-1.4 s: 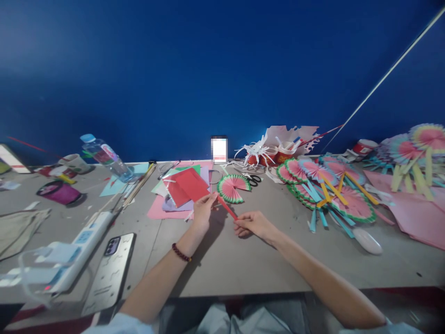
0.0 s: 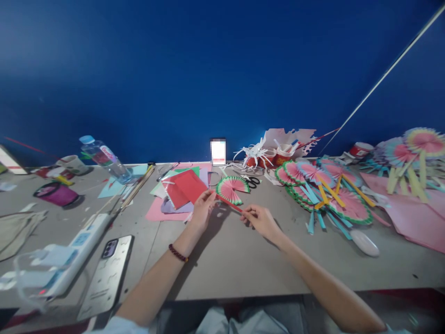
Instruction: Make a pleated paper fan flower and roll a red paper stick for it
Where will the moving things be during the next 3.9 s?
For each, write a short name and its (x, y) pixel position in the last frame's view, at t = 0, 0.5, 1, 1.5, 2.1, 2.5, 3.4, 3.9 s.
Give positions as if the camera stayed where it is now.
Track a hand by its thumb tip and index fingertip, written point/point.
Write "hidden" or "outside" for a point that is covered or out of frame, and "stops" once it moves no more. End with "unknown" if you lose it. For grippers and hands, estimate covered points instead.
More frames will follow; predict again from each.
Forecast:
red paper stick: (232, 207) (227, 215) (222, 221) (222, 222) (219, 221) (223, 231) (238, 217) (230, 229)
thin roll of double-sided tape: (214, 178) (214, 178) (214, 178) (214, 178) (219, 172) (235, 195) (245, 211) (242, 210)
left hand: (216, 193)/(215, 193) (218, 194)/(216, 200) (220, 196)/(221, 203) (222, 197)/(221, 204) (217, 200)/(219, 205) (228, 210)/(229, 213) (236, 219)/(242, 220) (232, 209)/(236, 216)
right hand: (241, 212)/(243, 216) (236, 221)/(236, 226) (229, 181)/(221, 182) (222, 177)/(221, 180) (225, 179)/(224, 179) (238, 209)/(236, 210) (252, 198)/(245, 198) (245, 201)/(244, 199)

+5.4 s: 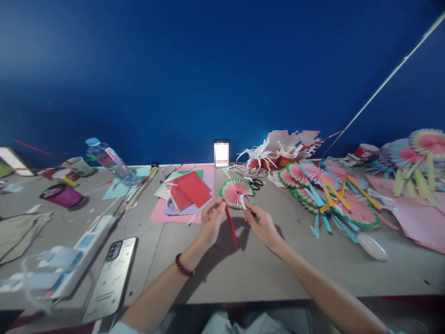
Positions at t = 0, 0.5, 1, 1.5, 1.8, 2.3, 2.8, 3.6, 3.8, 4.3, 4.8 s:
red paper stick: (231, 225) (232, 227) (235, 236) (240, 240) (240, 242) (238, 235) (238, 241) (237, 241) (234, 239) (232, 233) (238, 227)
thin roll of double-sided tape: (247, 203) (245, 204) (250, 201) (253, 201) (252, 200) (246, 203) (248, 203) (272, 197) (277, 198) (280, 201) (280, 201)
short white strip of tape with backing: hidden hidden hidden hidden hidden hidden hidden (240, 217) (244, 216) (240, 209) (248, 211)
left hand: (225, 203)/(228, 209) (226, 202)/(229, 207) (233, 207)/(233, 215) (239, 213)/(240, 219) (241, 214)/(242, 221) (234, 209)/(234, 216) (240, 210)/(238, 219) (236, 208)/(237, 216) (234, 206)/(234, 213) (231, 204)/(232, 209) (232, 202)/(232, 206)
right hand: (245, 210)/(239, 206) (247, 210)/(243, 212) (250, 210)/(245, 208) (252, 208)/(247, 207) (252, 207)/(248, 206) (246, 212)/(242, 212) (248, 212)/(243, 211) (268, 200)/(265, 202) (273, 202)/(268, 199) (242, 212)/(242, 212) (250, 207)/(251, 209)

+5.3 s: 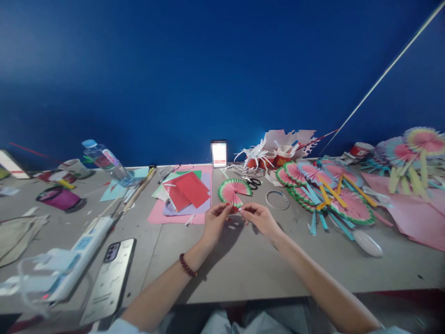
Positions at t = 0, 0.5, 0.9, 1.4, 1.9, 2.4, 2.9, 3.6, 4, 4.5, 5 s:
left hand: (234, 205)/(233, 207) (238, 208)/(238, 212) (238, 209)/(239, 213) (239, 210)/(241, 214) (241, 212)/(241, 214) (236, 207)/(238, 212) (235, 205)/(237, 211) (234, 205)/(236, 211) (231, 204)/(234, 211) (239, 211)/(237, 213) (228, 202)/(233, 218)

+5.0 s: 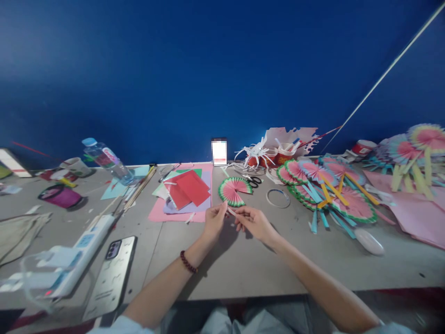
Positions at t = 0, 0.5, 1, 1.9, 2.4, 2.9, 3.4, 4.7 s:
red paper stick: (237, 217) (239, 217) (240, 224) (237, 211) (238, 211) (239, 209) (240, 206) (235, 208)
short white strip of tape with backing: (232, 212) (235, 210) (229, 209) (240, 198) (239, 199) (237, 201) (252, 199) (258, 158)
left hand: (228, 200)/(234, 216) (234, 203)/(232, 211) (224, 196)/(228, 206) (240, 211)/(239, 210) (242, 213)/(241, 212) (241, 214)/(244, 214) (242, 211)/(241, 209) (238, 207)/(238, 207)
right hand: (234, 216)/(233, 215) (235, 215)/(234, 212) (232, 219)/(232, 222) (244, 208)/(240, 208) (244, 211)/(236, 210) (245, 211)/(237, 212) (254, 197)/(254, 199) (259, 155)/(258, 156)

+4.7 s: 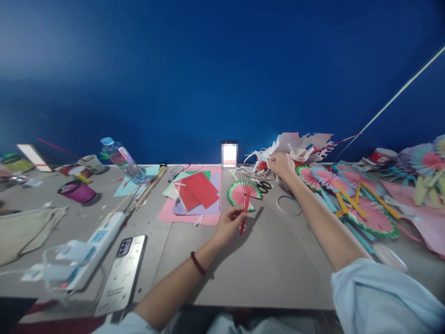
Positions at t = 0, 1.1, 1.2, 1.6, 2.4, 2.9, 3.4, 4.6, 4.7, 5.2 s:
red paper stick: (245, 212) (263, 208) (268, 209) (261, 208) (256, 212) (256, 213) (256, 216) stops
left hand: (248, 212)/(247, 212) (249, 217)/(251, 214) (245, 216)/(250, 212) (247, 215)/(247, 201) (245, 219)/(248, 210) (245, 219)/(248, 210) (250, 221)/(252, 214) (250, 217)/(250, 215) stops
right hand: (270, 160)/(268, 160) (261, 206)/(262, 206) (266, 206)/(265, 205) (265, 211)/(257, 210) (258, 212)/(249, 205) (258, 214)/(248, 208) (259, 215)/(249, 211) stops

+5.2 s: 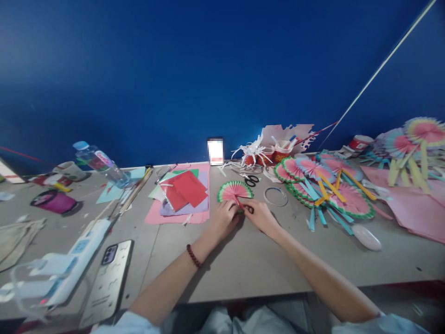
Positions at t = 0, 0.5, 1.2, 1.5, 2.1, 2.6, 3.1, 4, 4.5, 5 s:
red paper stick: (247, 212) (255, 212) (253, 218) (253, 219) (235, 214) (223, 224) (232, 215) stops
pink and green pleated paper fan: (234, 194) (235, 191) (234, 191) (234, 192) (233, 191) (245, 200) stops
left hand: (237, 212)/(240, 210) (231, 206)/(236, 204) (233, 209)/(233, 209) (226, 203)/(232, 198) (223, 201)/(227, 201) (230, 208)/(233, 210) (235, 214)/(237, 213) (231, 215)/(232, 217) stops
right hand: (246, 209)/(237, 206) (251, 205)/(245, 200) (248, 205)/(242, 200) (248, 207)/(242, 205) (242, 210)/(236, 209) (238, 218)/(230, 217) (240, 214)/(230, 209) (246, 210)/(244, 212) stops

